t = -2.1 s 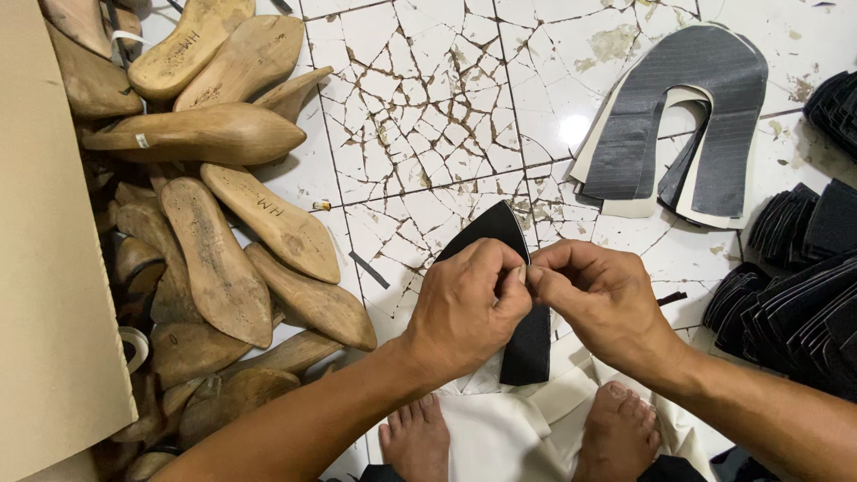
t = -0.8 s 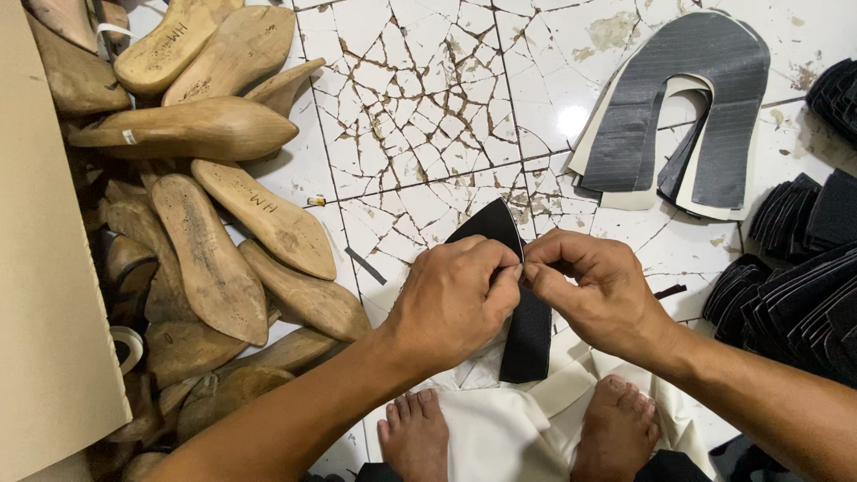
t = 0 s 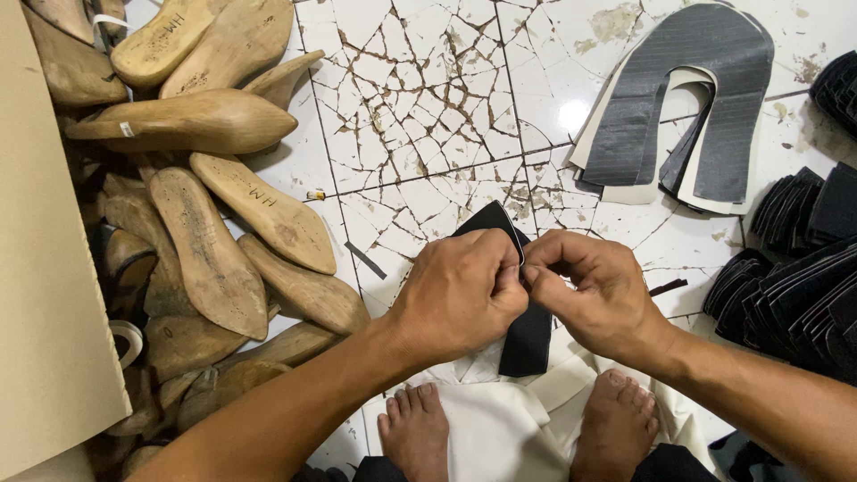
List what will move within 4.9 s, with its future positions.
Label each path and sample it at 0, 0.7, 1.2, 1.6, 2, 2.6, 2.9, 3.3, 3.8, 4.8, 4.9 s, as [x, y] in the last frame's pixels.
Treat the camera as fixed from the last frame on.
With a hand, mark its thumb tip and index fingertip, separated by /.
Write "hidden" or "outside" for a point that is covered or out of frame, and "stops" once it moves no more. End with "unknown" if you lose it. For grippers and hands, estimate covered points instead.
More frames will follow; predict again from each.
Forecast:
black U-shaped shoe upper piece: [501, 225] [528, 259] [527, 252] [487, 225] [495, 239] [515, 238] [510, 239] [503, 249] [506, 258] [501, 269] [500, 268]
left hand: [514, 270]/[502, 265] [505, 289]/[503, 290] [420, 193]/[449, 212] [458, 243]/[468, 239] [460, 241]/[460, 222] [495, 264]/[508, 272] [495, 263]/[509, 273] [499, 273]/[503, 282] [507, 296]/[506, 303] [502, 314]/[497, 322] [504, 313]/[497, 321]
right hand: [535, 279]/[532, 282] [542, 291]/[509, 232] [581, 281]/[578, 279] [516, 330]/[497, 315] [552, 251]/[547, 230] [545, 268]/[545, 256] [541, 271]/[540, 259] [532, 301]/[522, 280] [533, 289]/[516, 289] [526, 305]/[518, 316] [525, 304]/[516, 313]

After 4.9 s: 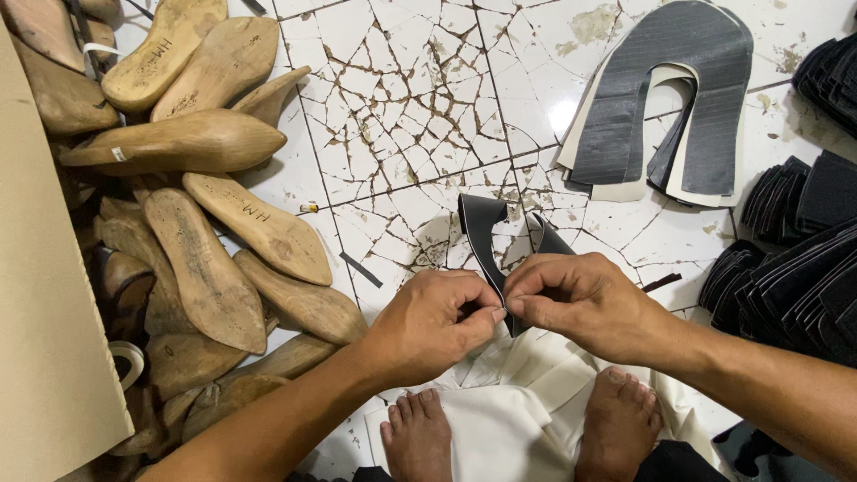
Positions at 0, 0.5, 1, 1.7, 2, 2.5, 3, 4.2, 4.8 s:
right hand: [519, 306]/[511, 315] [517, 318]/[514, 320] [513, 318]/[511, 313] [514, 324]/[513, 316] [520, 322]/[522, 326] [515, 322]/[508, 328] [514, 324]/[506, 329] [505, 318]/[502, 312] [507, 322]/[502, 317]

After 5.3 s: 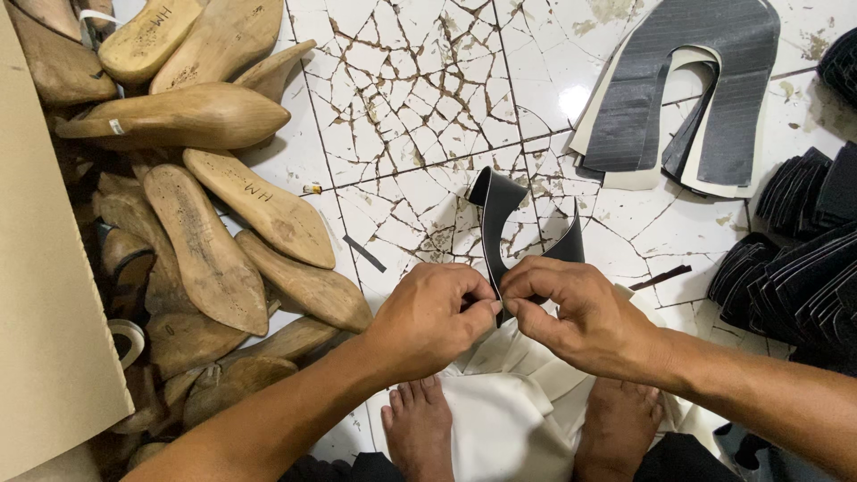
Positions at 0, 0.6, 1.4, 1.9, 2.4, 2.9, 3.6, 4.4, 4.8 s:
black U-shaped shoe upper piece: [494, 261] [491, 265] [496, 262] [497, 263] [493, 269] [479, 308] [478, 295] [473, 139] [435, 227]
left hand: [493, 311]/[484, 315] [492, 319]/[481, 318] [497, 320]/[489, 318] [504, 311]/[494, 316] [466, 295]/[483, 266] [482, 264]/[491, 264] [478, 269]/[483, 267] [506, 270]/[522, 213] [473, 289]/[479, 283]
right hand: [513, 312]/[508, 307] [509, 313]/[503, 311] [517, 318]/[518, 313] [520, 315]/[520, 317] [533, 264]/[519, 267] [504, 293]/[498, 295] [514, 303]/[501, 286] [530, 287]/[521, 274] [510, 293]/[493, 298]

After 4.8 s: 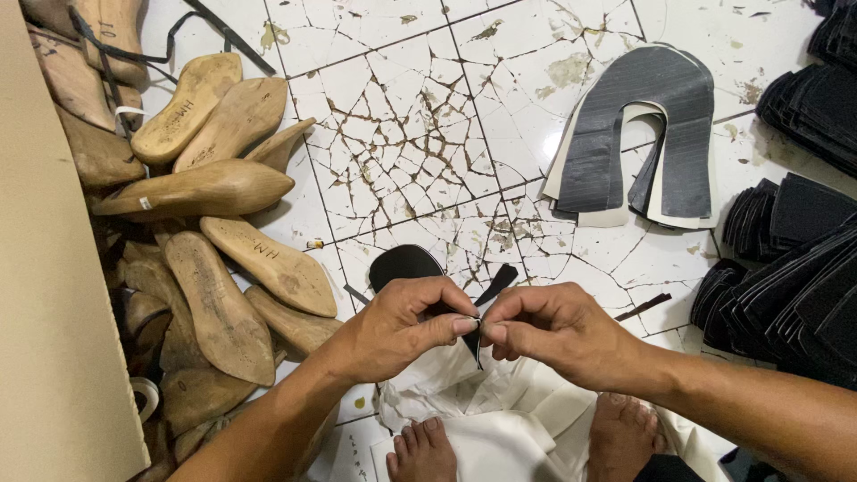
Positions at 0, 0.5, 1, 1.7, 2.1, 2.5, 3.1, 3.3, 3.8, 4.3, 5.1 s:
black U-shaped shoe upper piece: [426, 272] [429, 263] [432, 264] [429, 257] [429, 257] [440, 233] stops
left hand: [464, 328]/[470, 322] [465, 339]/[463, 331] [462, 338]/[463, 332] [463, 331]/[466, 324] [466, 330]/[469, 322] [471, 308]/[457, 289] [476, 327]/[480, 319] [476, 328]/[477, 323] [480, 327]/[479, 323] [484, 325]/[485, 316] [478, 323]/[473, 321]
right hand: [499, 329]/[485, 335] [487, 336]/[477, 347] [485, 340]/[475, 351] [490, 333]/[480, 339] [491, 329]/[484, 340] [504, 318]/[499, 326] [501, 332]/[499, 334] [497, 324]/[497, 327] [499, 327]/[499, 332] [504, 324]/[504, 329] [500, 323]/[496, 325]

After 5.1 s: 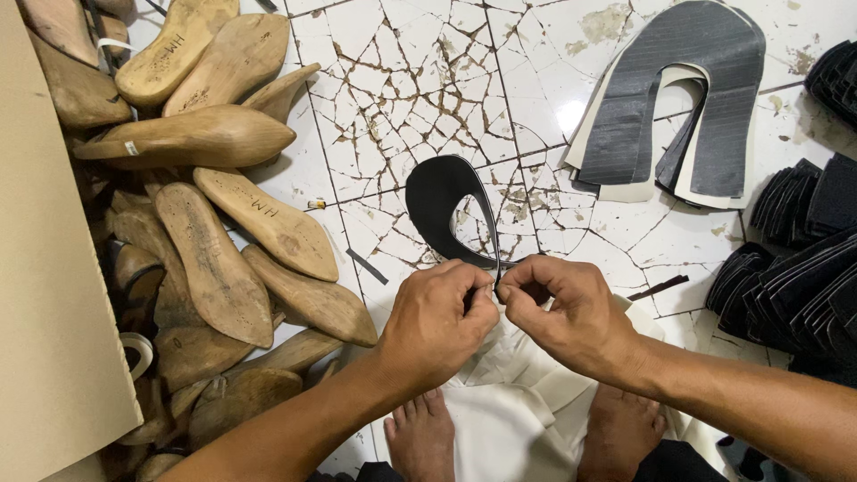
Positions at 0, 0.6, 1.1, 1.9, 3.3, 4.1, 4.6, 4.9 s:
left hand: [487, 296]/[482, 294] [495, 298]/[484, 301] [497, 296]/[490, 298] [500, 297]/[497, 293] [497, 312]/[486, 307] stops
right hand: [510, 297]/[505, 299] [513, 303]/[513, 297] [522, 300]/[517, 298] [524, 297]/[519, 292] [524, 308]/[516, 307] [521, 310]/[518, 313] [522, 307]/[513, 304] [525, 308]/[519, 304]

